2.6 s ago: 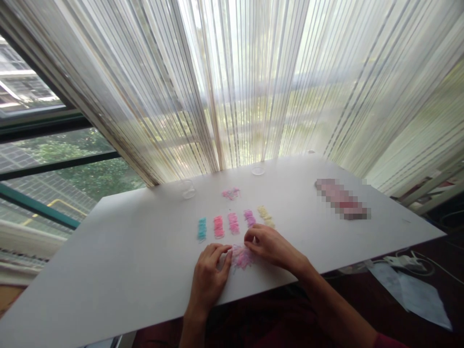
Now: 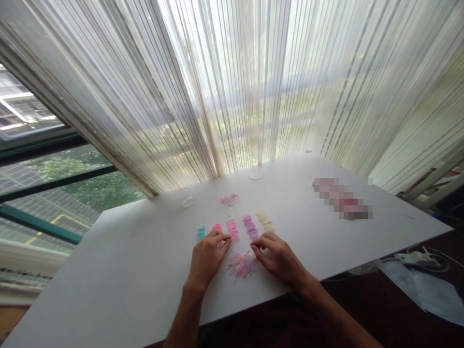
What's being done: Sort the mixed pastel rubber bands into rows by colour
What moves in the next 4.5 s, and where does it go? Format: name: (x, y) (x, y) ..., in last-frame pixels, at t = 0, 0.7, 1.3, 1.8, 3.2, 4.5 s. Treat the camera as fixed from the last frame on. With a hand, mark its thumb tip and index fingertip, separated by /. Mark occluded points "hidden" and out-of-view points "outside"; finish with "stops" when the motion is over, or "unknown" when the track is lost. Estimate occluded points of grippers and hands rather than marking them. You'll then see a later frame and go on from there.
left hand: (229, 240)/(232, 239) (229, 258)/(235, 253) (223, 269)/(225, 274) (228, 259)/(229, 259) (229, 240)/(232, 241) (226, 233)/(227, 234)

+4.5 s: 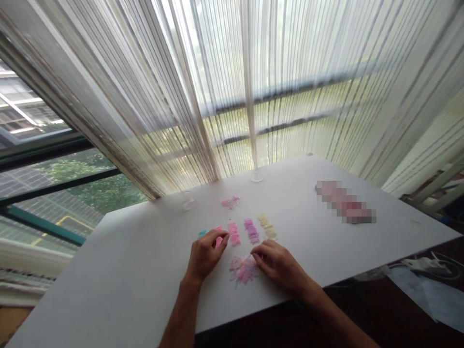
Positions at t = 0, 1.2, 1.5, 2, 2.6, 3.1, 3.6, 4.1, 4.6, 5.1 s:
purple rubber band: hidden hidden hidden hidden hidden hidden hidden (231, 260) (213, 256) (251, 242)
left hand: (227, 236)/(229, 236) (228, 261)/(232, 259) (232, 272)/(235, 264) (226, 267)/(231, 260) (226, 266)/(230, 269) (239, 263)/(241, 266) (239, 265)/(240, 266) (228, 264)/(229, 267) (208, 260)/(208, 261) (241, 246)/(243, 246)
right hand: (256, 255)/(251, 257) (255, 255)/(250, 257) (254, 255)/(251, 258) (254, 256)/(251, 259) (254, 255)/(250, 257) (249, 262)/(246, 258) (250, 260)/(249, 263) (251, 259)/(250, 262) (252, 262)/(249, 265) (261, 242)/(259, 246)

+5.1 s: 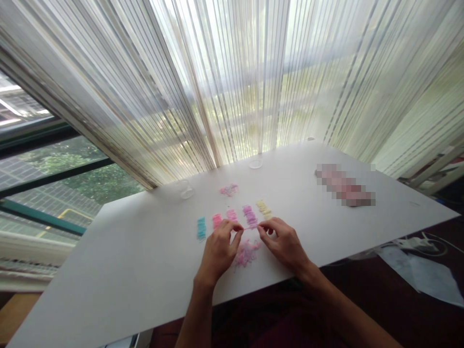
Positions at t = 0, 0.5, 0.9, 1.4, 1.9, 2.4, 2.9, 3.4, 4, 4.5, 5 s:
coral pink rubber band: hidden hidden hidden hidden (231, 249) (219, 238) stops
left hand: (240, 232)/(242, 232) (249, 231)/(251, 231) (232, 240)/(234, 241) (230, 249)/(231, 249) (229, 250)/(228, 255) (213, 240)/(214, 243) (213, 240)/(214, 241) (216, 244)/(219, 241) (218, 239)/(220, 237) stops

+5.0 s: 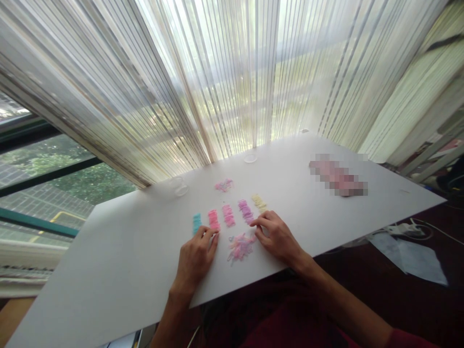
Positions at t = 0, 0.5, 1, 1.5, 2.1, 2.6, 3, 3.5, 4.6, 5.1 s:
light pink rubber band: hidden hidden hidden hidden (236, 242) (233, 229) (232, 228) (232, 229) hidden hidden
left hand: (215, 236)/(217, 233) (234, 243)/(235, 241) (233, 242)/(235, 240) (234, 245)/(237, 243) (234, 244)/(235, 243) (227, 233)/(229, 232) (226, 230)/(226, 229) (225, 231)/(226, 230) (231, 237)/(233, 238) (242, 219)/(246, 225)
right hand: (258, 227)/(249, 227) (249, 237)/(243, 236) (246, 240)/(242, 239) (246, 241)/(242, 239) (246, 239)/(243, 242) (249, 232)/(246, 235) (249, 232)/(246, 235) (249, 232)/(247, 234) (254, 229)/(251, 232) (267, 221)/(261, 220)

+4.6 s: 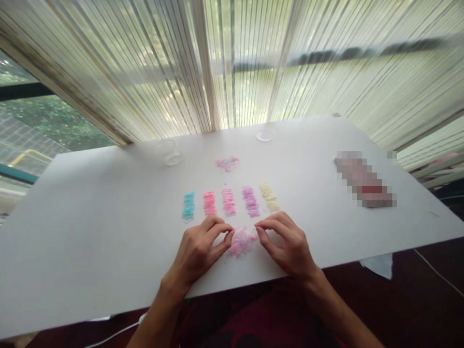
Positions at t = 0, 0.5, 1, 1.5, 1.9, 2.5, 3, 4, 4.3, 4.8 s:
light pink rubber band: hidden hidden hidden hidden hidden hidden (230, 229) (231, 215) stops
left hand: (230, 231)/(232, 232) (246, 210)/(248, 217) (229, 218)/(233, 217) (222, 241)/(227, 238) (223, 240)/(227, 240) (222, 239)/(227, 239) (223, 234)/(228, 232) (226, 220)/(229, 217) (225, 220)/(227, 217) (228, 226)/(234, 219)
right hand: (260, 227)/(256, 230) (276, 219)/(270, 217) (271, 222)/(265, 215) (256, 236)/(249, 232) stops

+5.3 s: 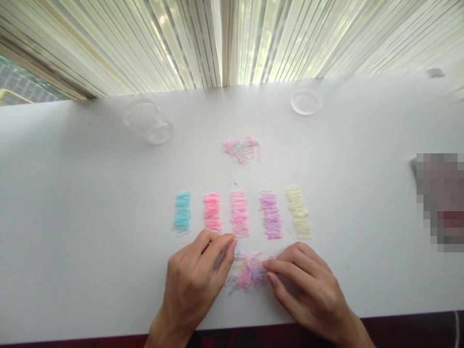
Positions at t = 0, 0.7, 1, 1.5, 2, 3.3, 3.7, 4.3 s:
coral pink rubber band: hidden hidden hidden hidden hidden (242, 257) (229, 240) (233, 239)
left hand: (231, 244)/(235, 239) (234, 239)/(237, 241) (222, 246)/(224, 249) (205, 236)/(207, 234) (212, 264)/(218, 264) (228, 258)/(236, 259) (223, 243)/(229, 242) (226, 244)/(232, 241)
right hand: (273, 269)/(264, 269) (274, 269)/(264, 269) (273, 268)/(264, 267) (272, 267)/(264, 267) (271, 267)/(264, 267) (275, 261)/(265, 262) stops

